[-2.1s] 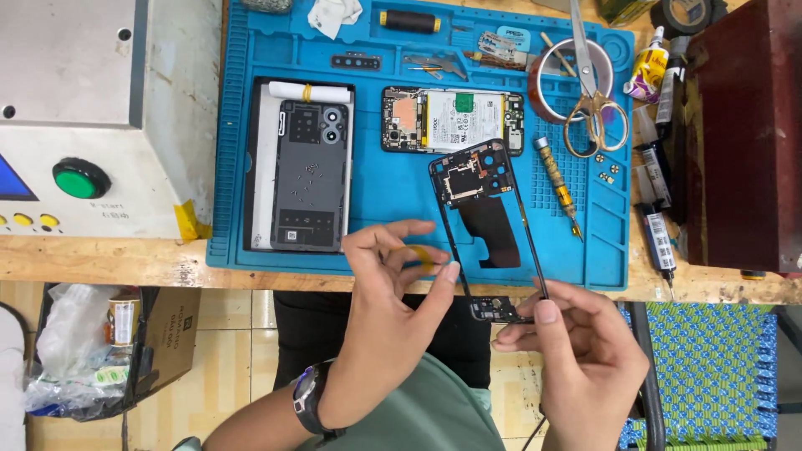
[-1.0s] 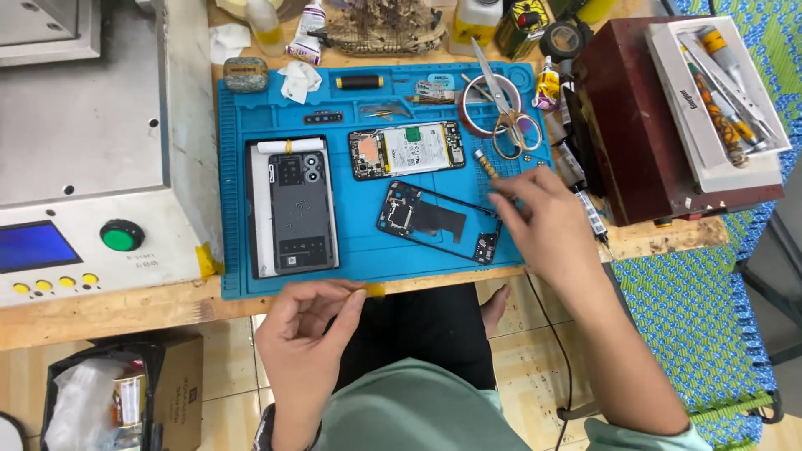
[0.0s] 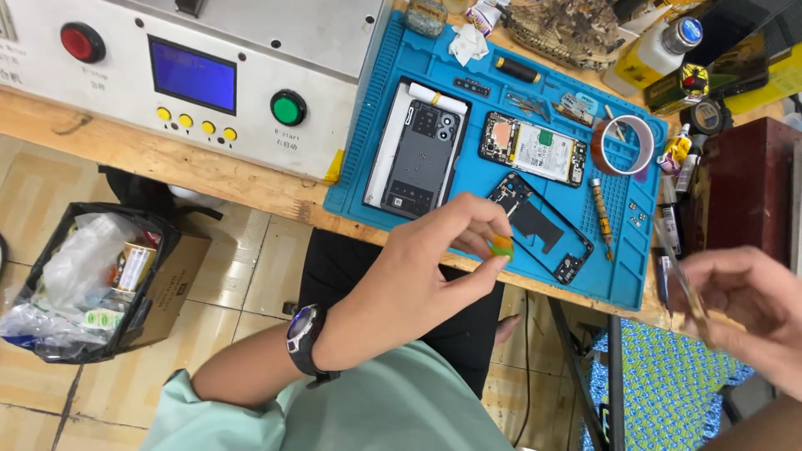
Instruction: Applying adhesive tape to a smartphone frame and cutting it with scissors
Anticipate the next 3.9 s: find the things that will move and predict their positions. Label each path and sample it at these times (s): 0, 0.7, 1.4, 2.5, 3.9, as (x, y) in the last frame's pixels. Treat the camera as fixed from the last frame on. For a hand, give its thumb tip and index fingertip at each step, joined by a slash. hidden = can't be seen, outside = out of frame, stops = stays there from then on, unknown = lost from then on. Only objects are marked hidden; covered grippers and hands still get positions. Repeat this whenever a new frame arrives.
gold-handled scissors: (685, 288) (632, 301) (620, 287) (524, 310) (519, 301)
piece of amber tape: (501, 246) (507, 268) (511, 259) (499, 251) (490, 245)
left hand: (501, 263)/(501, 238) (499, 283)/(514, 269) (504, 271)/(520, 256) (482, 253)/(455, 215) (477, 254)/(455, 217)
right hand: (693, 312)/(680, 257) (668, 372)/(625, 287) (643, 337)/(603, 282) (517, 366)/(514, 305) (520, 334)/(511, 291)

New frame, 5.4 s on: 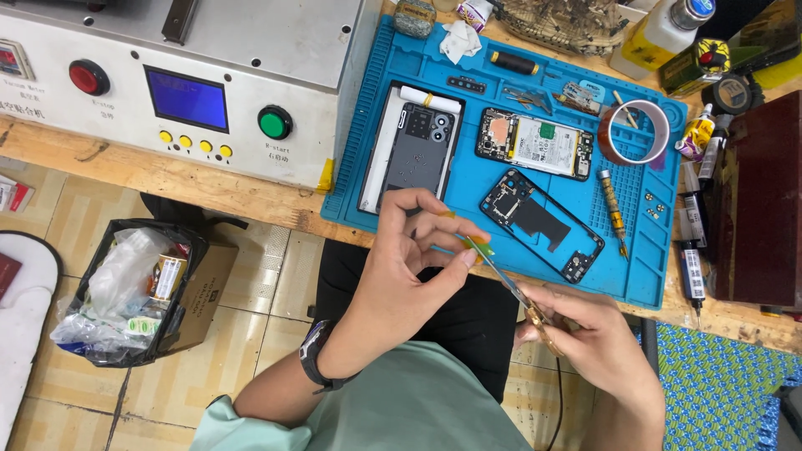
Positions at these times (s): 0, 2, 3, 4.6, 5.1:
gold-handled scissors: (520, 297) (526, 282) (372, 318) outside hidden
piece of amber tape: (477, 246) (500, 255) (329, 299) (438, 239) (452, 235)
left hand: (469, 256)/(446, 218) (157, 317)/(151, 326) (149, 292)/(138, 293) (425, 241)/(429, 237) (434, 235)/(438, 230)
right hand: (527, 328)/(519, 287) (523, 276)/(555, 311) (390, 345)/(365, 300) outside unknown

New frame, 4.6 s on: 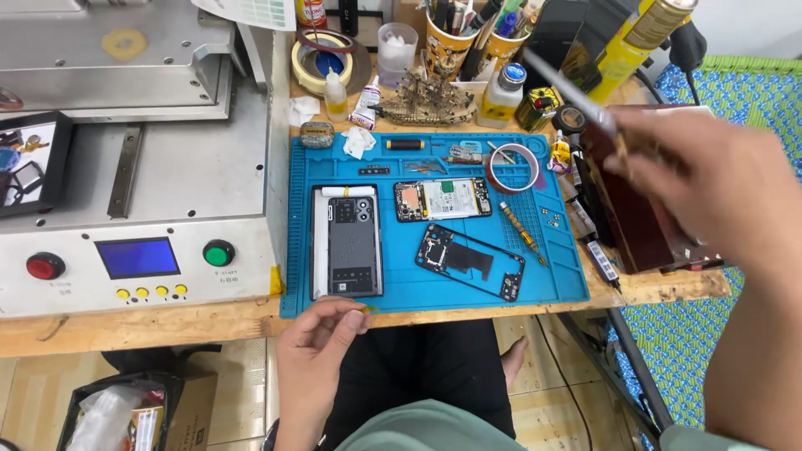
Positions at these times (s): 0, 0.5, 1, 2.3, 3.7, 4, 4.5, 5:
black smartphone frame: (470, 262) (470, 262) (470, 262) (475, 259) (443, 241) (418, 222) (434, 237) (470, 266)
piece of amber tape: (368, 309) (379, 302) (410, 301) (494, 258) (521, 263) (518, 254) (514, 240) (516, 246)
left hand: (358, 315)/(361, 310) (363, 307)/(366, 302) (394, 301)/(395, 299) (442, 258)/(459, 227) (410, 246)/(400, 226) (393, 238)/(376, 221) (400, 252)/(381, 243) (426, 262)/(418, 264)

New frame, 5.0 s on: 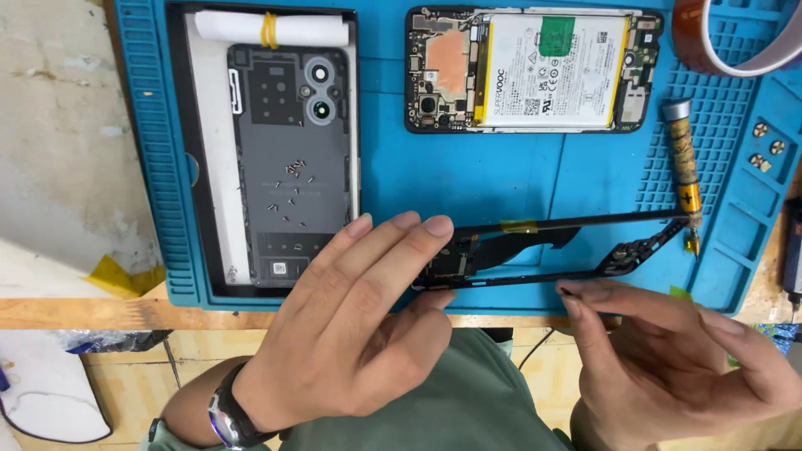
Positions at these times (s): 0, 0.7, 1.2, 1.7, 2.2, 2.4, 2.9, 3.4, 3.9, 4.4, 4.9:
black smartphone frame: (539, 251) (509, 236) (454, 254) (438, 255) (440, 257) (447, 257) (458, 248) (468, 255) (514, 268) (654, 382) (739, 441)
piece of amber tape: (680, 296) (623, 313) (568, 233) (564, 216) (533, 223) (509, 257) (492, 298) (475, 312) (792, 324) outside outside
left hand: (452, 297)/(432, 317) (437, 309)/(447, 297) (437, 319)/(454, 254) (433, 322)/(449, 254) (435, 321)/(446, 285) (435, 320)/(444, 300) (440, 311)/(449, 295) (454, 320)/(443, 313) (431, 294)/(434, 323) (473, 400)/(433, 367) (559, 376)/(503, 383)
right hand: (575, 292)/(716, 311) (519, 323)/(529, 278) (491, 304)/(566, 264) (487, 302)/(568, 236) (488, 302)/(541, 241) (485, 301)/(513, 272) (511, 329)/(507, 314) (513, 319)/(503, 310) (618, 337)/(777, 330) (654, 285)/outside (683, 303)/outside

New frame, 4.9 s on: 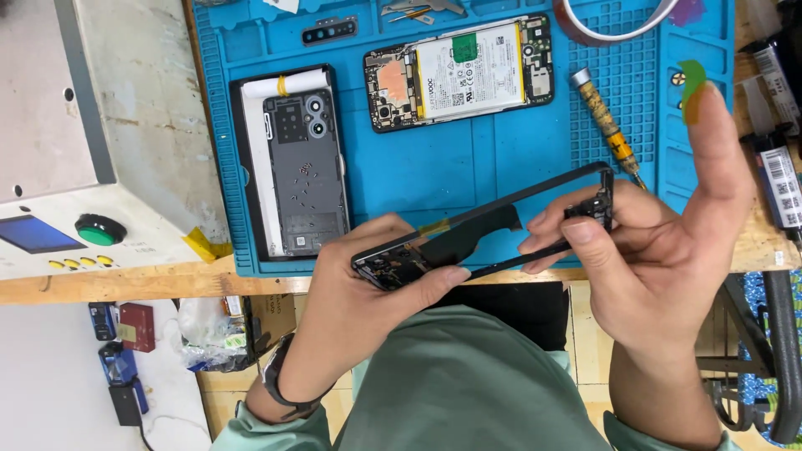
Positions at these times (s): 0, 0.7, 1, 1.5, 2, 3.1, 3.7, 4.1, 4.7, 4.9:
black smartphone frame: (482, 228) (494, 218) (475, 210) (441, 195) (415, 154) (398, 156) (410, 154) (423, 156) stops
piece of amber tape: (690, 85) (729, 70) (738, 10) (550, 175) (426, 284) hidden hidden (389, 272) (399, 283) (394, 276)
left hand: (463, 269)/(428, 283) (481, 261)/(425, 279) (463, 268)/(468, 244) (443, 253)/(440, 228) (402, 222)/(425, 232) (400, 222)/(398, 237) (403, 224)/(421, 223) (414, 224)/(433, 216) (419, 229)/(442, 222) (416, 229)/(434, 228)
right hand: (576, 213)/(714, 113) (586, 205)/(752, 106) (568, 191)/(768, 54) (468, 170)/outside (448, 286)/(458, 269) (390, 261)/(401, 254) (389, 264)/(399, 253) (398, 263)/(406, 250) (410, 283)/(415, 272) (403, 276)/(407, 268)

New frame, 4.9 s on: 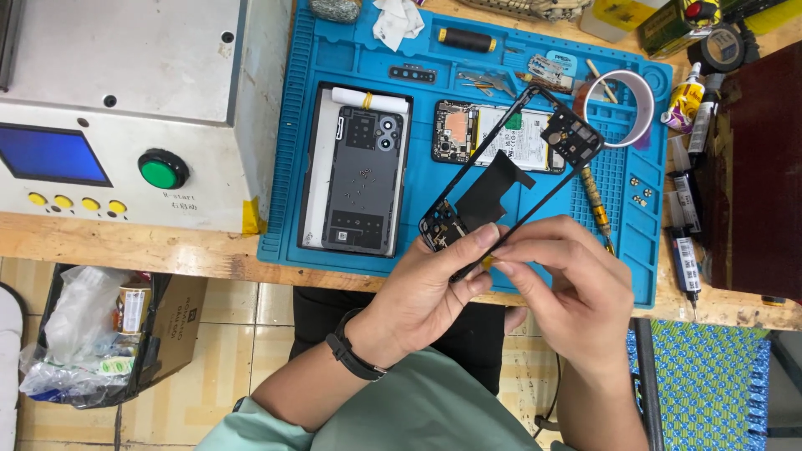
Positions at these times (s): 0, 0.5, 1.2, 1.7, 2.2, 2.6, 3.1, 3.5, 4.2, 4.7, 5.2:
black smartphone frame: (510, 179) (512, 182) (512, 181) (515, 184) (519, 190) (522, 194) (520, 192) (518, 191) stops
left hand: (491, 233)/(501, 236) (491, 233)/(502, 234) (492, 235)/(503, 236) (494, 239)/(502, 243) (499, 248)/(503, 252) (497, 249)/(503, 250) (496, 245)/(495, 258) (495, 239)/(508, 242) (494, 243)/(497, 244) (496, 242)/(509, 234) (494, 245)/(504, 238)
right hand: (498, 262)/(503, 255) (491, 261)/(506, 257) (496, 259)/(508, 255) (501, 267)/(535, 232) (506, 268)/(595, 220) (512, 259)/(594, 195) (519, 251)/(586, 204) (500, 261)/(599, 211) (500, 262)/(571, 211) (500, 263)/(573, 211) (488, 273)/(575, 219)

